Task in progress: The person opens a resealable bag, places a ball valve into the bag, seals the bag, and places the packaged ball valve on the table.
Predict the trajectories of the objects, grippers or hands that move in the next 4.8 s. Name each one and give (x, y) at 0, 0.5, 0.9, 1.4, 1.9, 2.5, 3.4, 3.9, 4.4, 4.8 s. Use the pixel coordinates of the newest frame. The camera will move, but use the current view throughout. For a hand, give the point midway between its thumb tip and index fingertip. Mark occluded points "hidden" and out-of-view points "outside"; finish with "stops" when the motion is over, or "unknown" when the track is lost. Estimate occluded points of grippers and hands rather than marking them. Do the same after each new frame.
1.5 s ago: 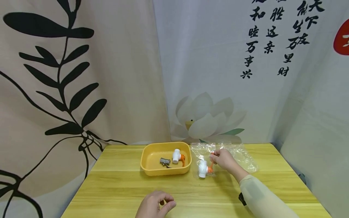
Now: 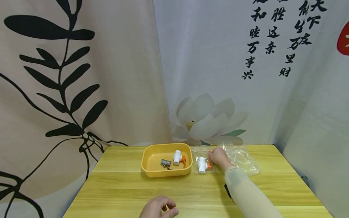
clear resealable plastic bag: (234, 156) (234, 156) (234, 156) (234, 156) (231, 160) (229, 159) (227, 162) (228, 172) stops
left hand: (174, 208) (174, 209) (175, 209) (176, 210) (176, 210) (177, 210) (180, 216) (179, 217) stops
right hand: (207, 156) (206, 158) (206, 158) (212, 152) (221, 149) (226, 150) (228, 157) (235, 172) (245, 163) (233, 161)

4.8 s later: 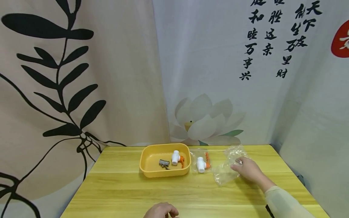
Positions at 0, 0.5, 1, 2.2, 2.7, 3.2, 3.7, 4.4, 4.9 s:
clear resealable plastic bag: (226, 173) (227, 170) (229, 174) (196, 204) (196, 204) (195, 206) (193, 202) stops
left hand: (175, 217) (176, 217) (174, 216) (190, 200) (186, 200) (185, 202) (184, 206) (184, 203) (184, 202)
right hand: (231, 161) (231, 161) (226, 165) (195, 194) (194, 194) (197, 206) (201, 202) (200, 198) (200, 197)

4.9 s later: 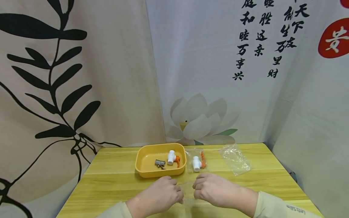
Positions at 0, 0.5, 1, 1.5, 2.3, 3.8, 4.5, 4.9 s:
clear resealable plastic bag: (188, 199) (189, 195) (189, 192) (190, 193) (192, 193) (194, 195) (197, 193) (198, 193)
left hand: (179, 201) (180, 200) (181, 200) (181, 201) (185, 201) (182, 196) (182, 180) (163, 163)
right hand: (195, 195) (194, 195) (192, 195) (194, 198) (190, 182) (207, 190) (209, 189) (210, 189)

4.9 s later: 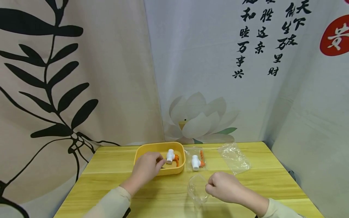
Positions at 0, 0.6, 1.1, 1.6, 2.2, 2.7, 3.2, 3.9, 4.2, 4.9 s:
metal ball valve with dark blue handle: (160, 164) (161, 165) (162, 163) (162, 162) (160, 163) (161, 161) (164, 162) (164, 157) stops
left hand: (161, 162) (157, 162) (157, 165) (156, 166) (154, 165) (153, 164) (158, 162) (157, 162) (155, 163) (151, 163)

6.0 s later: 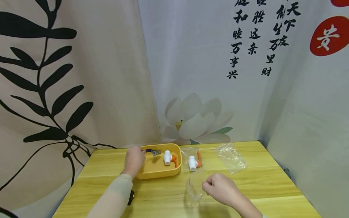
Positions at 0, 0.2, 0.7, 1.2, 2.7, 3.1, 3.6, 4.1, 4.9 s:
clear resealable plastic bag: (195, 188) (195, 188) (193, 188) (193, 187) (187, 192) (187, 195) (187, 197) (188, 196) (191, 190)
metal ball valve with dark blue handle: (154, 152) (153, 151) (155, 156) (168, 165) (186, 188) (185, 193) (187, 194) (187, 197) (188, 197)
left hand: (141, 155) (139, 154) (137, 160) (146, 169) (176, 181) (178, 187) (176, 186) (179, 186) (183, 185)
right hand: (206, 188) (206, 189) (205, 188) (204, 188) (196, 191) (194, 191) (191, 190) (191, 186) (191, 177)

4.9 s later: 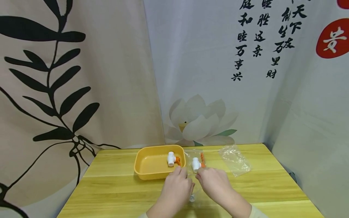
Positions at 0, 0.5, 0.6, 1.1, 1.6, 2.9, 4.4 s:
left hand: (187, 186) (189, 193) (187, 193) (182, 188) (178, 185) (174, 182) (172, 180)

